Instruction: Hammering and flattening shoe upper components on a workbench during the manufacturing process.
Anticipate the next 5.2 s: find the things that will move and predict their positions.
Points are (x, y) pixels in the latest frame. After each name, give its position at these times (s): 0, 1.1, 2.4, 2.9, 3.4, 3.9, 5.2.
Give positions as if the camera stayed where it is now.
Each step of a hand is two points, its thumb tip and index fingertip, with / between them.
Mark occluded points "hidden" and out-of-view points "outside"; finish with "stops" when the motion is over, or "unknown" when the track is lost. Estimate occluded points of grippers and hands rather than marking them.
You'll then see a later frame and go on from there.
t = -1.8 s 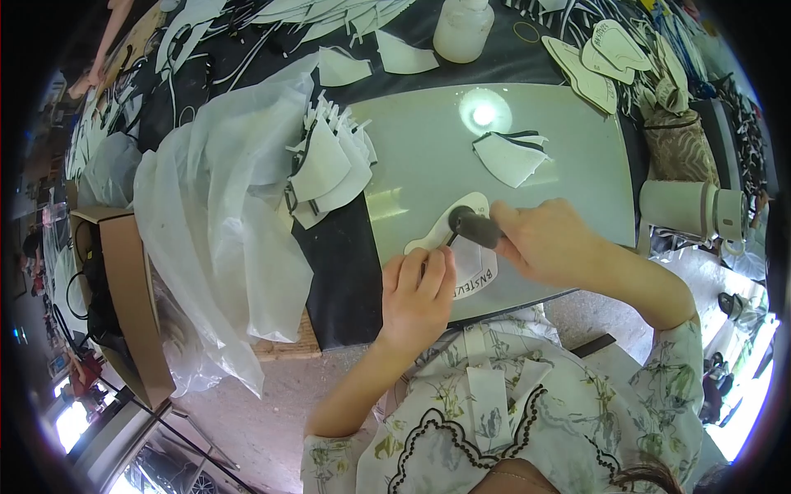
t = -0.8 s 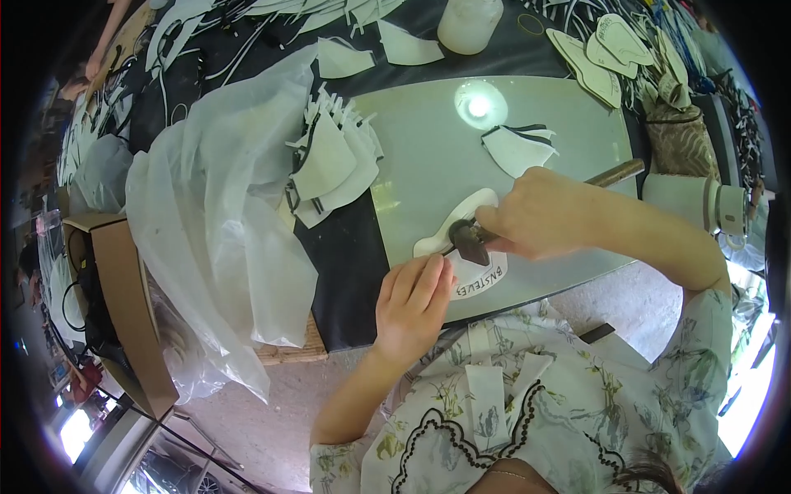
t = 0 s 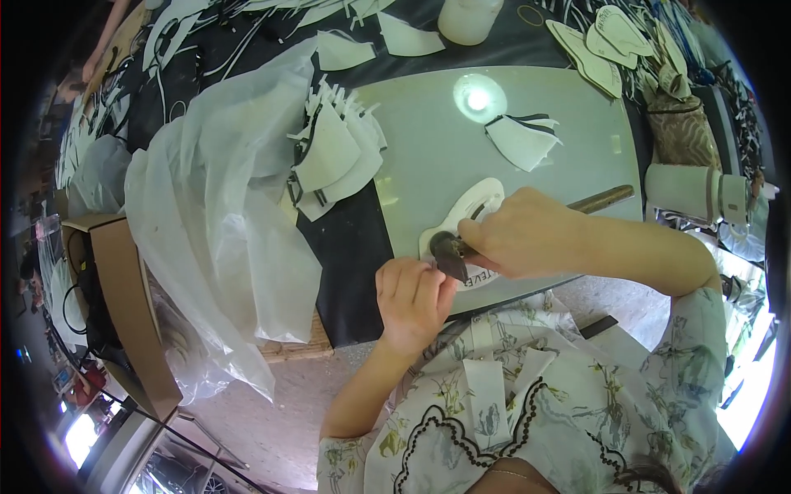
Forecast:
hammer with wooden handle: (459, 251) (509, 205) (523, 174) (521, 172) (578, 165) (578, 166) (496, 193)
cream template marked BNSTEVE3: (467, 238) (477, 250) (492, 237) stops
white shoe piece with black edge: (465, 251) (464, 239) (485, 207) (328, 154) stops
white shoe piece with black edge: (520, 143) (520, 143) (520, 143) (520, 143) (518, 143) (516, 148) (467, 218)
left hand: (454, 272)/(439, 278) (446, 266)/(424, 245) (487, 213)/(467, 210) (290, 139)/(279, 156) (505, 146)/(485, 124) (495, 160)/(497, 133) (451, 241)/(433, 215)
right hand: (472, 262)/(488, 236) (499, 225)/(519, 213) (509, 176)/(509, 189) (509, 174)/(502, 181) (567, 161)/(559, 171) (569, 162)/(558, 172) (494, 204)/(481, 198)

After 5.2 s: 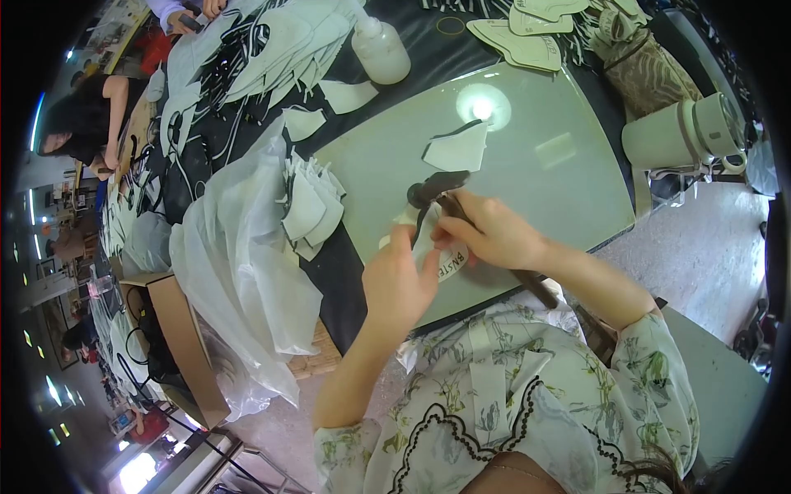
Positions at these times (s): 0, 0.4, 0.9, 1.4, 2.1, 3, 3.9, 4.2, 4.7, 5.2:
hammer with wooden handle: (452, 206) (457, 208) (455, 209) (459, 207) (463, 213) (458, 214) (463, 214) (464, 225) (476, 199) (465, 214)
cream template marked BNSTEVE3: (445, 257) (445, 257) (445, 257) (415, 237) (416, 232) (421, 229) (417, 237) stops
white shoe piece with black edge: (431, 235) (421, 247) (429, 235) (433, 237) (430, 234) (435, 234) (435, 242) stops
left hand: (430, 256)/(407, 237) (405, 259)/(384, 245) (449, 295)/(432, 257) (470, 306)/(447, 260) (427, 227)/(420, 218) (436, 241)/(433, 225) (435, 257)/(428, 241) (439, 262)/(428, 238) (439, 249)/(428, 239) (424, 238)/(411, 229)
right hand: (447, 217)/(443, 213) (449, 221)/(446, 214) (449, 225)/(448, 217) (465, 224)/(489, 205) (467, 225)/(493, 206) (462, 226)/(487, 204) (464, 226)/(489, 210) (470, 236)/(490, 223) (472, 218)/(495, 207) (471, 229)/(493, 206)

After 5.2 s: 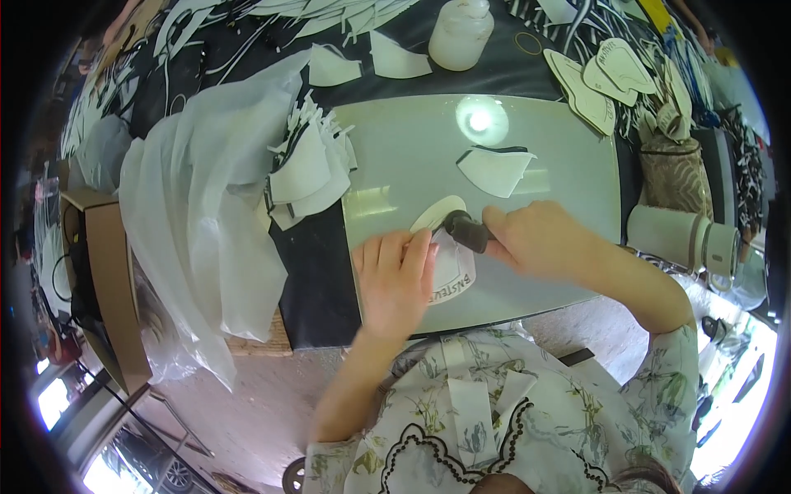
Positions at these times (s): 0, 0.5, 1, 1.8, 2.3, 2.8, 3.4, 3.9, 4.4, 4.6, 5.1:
hammer with wooden handle: (476, 232) (483, 243) (481, 239) (476, 246) (474, 247) (466, 250) (468, 247) (468, 255) (458, 250) (457, 257) (444, 250)
white shoe piece with black edge: (446, 257) (446, 257) (445, 259) (446, 254) (446, 257) (444, 261) (440, 262) (435, 264) (436, 269) (433, 271) (431, 274)
left hand: (424, 243)/(416, 230) (420, 268)/(436, 247) (423, 271)/(436, 243) (434, 263)/(436, 245) (435, 268)/(434, 245) (435, 266)/(433, 246) (426, 275)/(424, 253) (419, 274)/(415, 249) (419, 279)/(419, 256) (414, 276)/(411, 253) (413, 278)/(412, 257)
right hand: (479, 250)/(505, 233) (497, 259)/(507, 243) (484, 255)/(508, 242) (480, 260)/(507, 250) (480, 261)/(503, 255) (470, 265)/(497, 259) (468, 261)/(498, 255) (469, 269)/(496, 263) (459, 269)/(485, 259) (458, 270)/(486, 259) (450, 261)/(477, 246)

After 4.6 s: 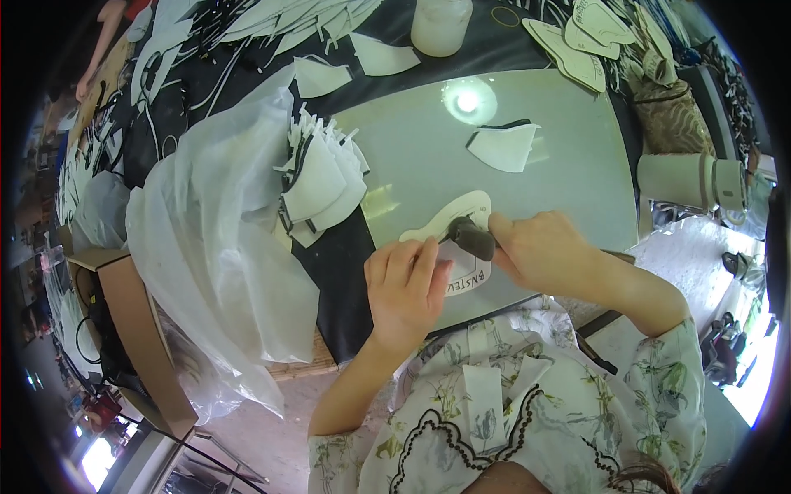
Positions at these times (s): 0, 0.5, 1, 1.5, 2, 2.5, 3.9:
hammer with wooden handle: (481, 241) (468, 236) (473, 245) (452, 260) (438, 249) (508, 169) (494, 189)
white shoe piece with black edge: (460, 259) (458, 263) (449, 265) (440, 270) (447, 263) (447, 251) (457, 237)
left hand: (441, 268)/(435, 245) (441, 270)/(436, 249) (436, 276)/(425, 264) (434, 277)/(424, 270) (430, 274)/(418, 273) (423, 267)/(415, 263) (444, 228)/(442, 220)
right hand: (484, 254)/(509, 238) (476, 247)/(499, 227) (490, 254)/(504, 229) (458, 274)/(487, 254) (441, 265)/(468, 244) (488, 202)/(501, 199) (484, 198)/(483, 212)

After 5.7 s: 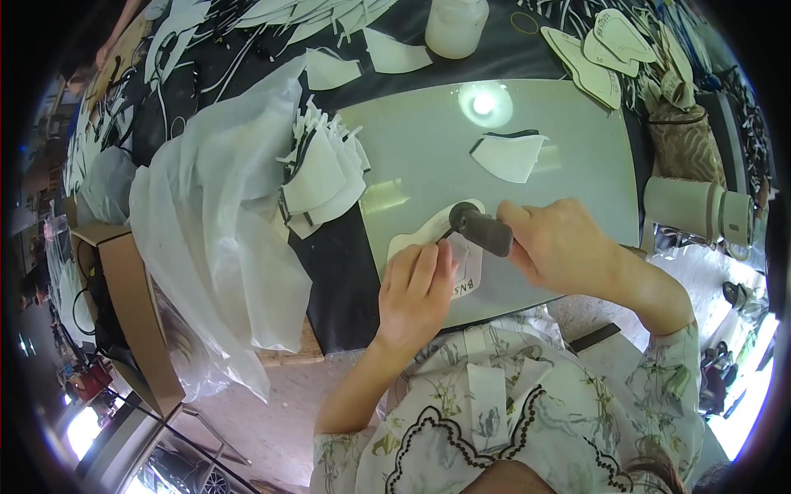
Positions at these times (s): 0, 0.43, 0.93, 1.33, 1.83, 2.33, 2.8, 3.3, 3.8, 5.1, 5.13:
hammer with wooden handle: (491, 232) (481, 242) (486, 235) (474, 224) (488, 228) (529, 171) (507, 194) (493, 192) (582, 187) (516, 195) (506, 198)
white shoe piece with black edge: (457, 256) (460, 261) (458, 259) (451, 256) (443, 258) (444, 259) (455, 240) (285, 235) (322, 176) stops
white shoe piece with black edge: (508, 157) (508, 157) (508, 157) (508, 157) (508, 157) (508, 157) (508, 157) (508, 157) (508, 157) (473, 240) (465, 242)
left hand: (448, 269)/(444, 248) (445, 268)/(444, 249) (442, 270)/(442, 253) (436, 274)/(436, 260) (410, 280)/(402, 262) (425, 277)/(399, 278) (460, 251)/(433, 261) (281, 238)/(295, 254) (460, 158)/(440, 140) (469, 250)/(451, 222) (457, 253)/(442, 233)
right hand: (493, 252)/(518, 232) (488, 250)/(511, 235) (499, 247)/(514, 229) (482, 244)/(507, 226) (487, 245)/(510, 226) (515, 185)/(522, 210) (498, 192)/(489, 222) (483, 190)/(470, 209) (581, 177)/(561, 197) (494, 219)/(496, 195) (484, 223)/(490, 202)

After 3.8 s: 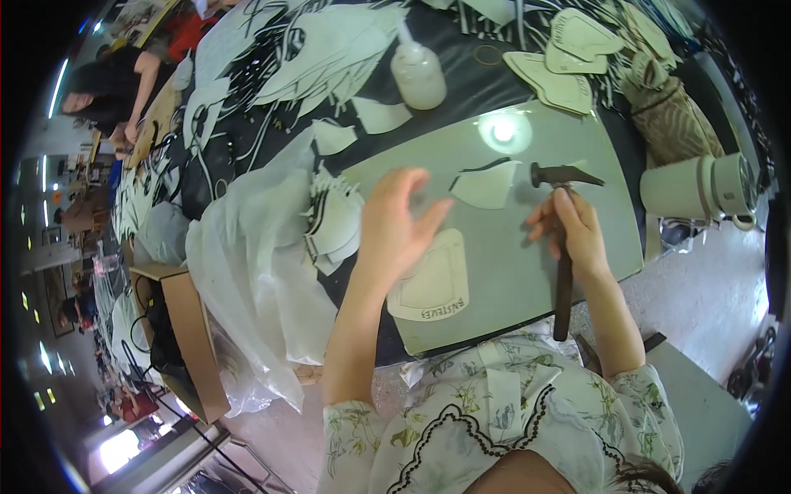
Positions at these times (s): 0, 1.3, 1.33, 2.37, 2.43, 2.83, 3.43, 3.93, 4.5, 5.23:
hammer with wooden handle: (562, 198) (485, 219) (476, 223) (505, 200) (505, 201) (506, 202) (487, 237) (485, 242) (489, 236) (490, 244)
cream template marked BNSTEVE3: (431, 279) (431, 279) (431, 279) (431, 279) (431, 279) (431, 279) (431, 279) (431, 279) (431, 279) (468, 273)
white shoe piece with black edge: (486, 184) (454, 263) (448, 266) (460, 272) (461, 273) (462, 273) (458, 277) (457, 279) (461, 269) (474, 274)
left hand: (438, 196)/(418, 184) (450, 272)/(434, 250) (442, 276)/(429, 261) (450, 283)/(434, 285) (451, 281)/(434, 285) (453, 281)/(439, 283) (444, 282)/(429, 283) (437, 288)/(425, 290) (478, 324)/(467, 287) (465, 275)/(458, 253)
right hand: (559, 189)/(546, 211) (465, 243)/(470, 222) (459, 247)/(465, 229) (489, 207)/(489, 214) (489, 208)/(489, 215) (490, 207)/(490, 214) (478, 251)/(479, 249) (480, 253)/(479, 254) (483, 249)/(486, 248) (494, 258)/(518, 244)

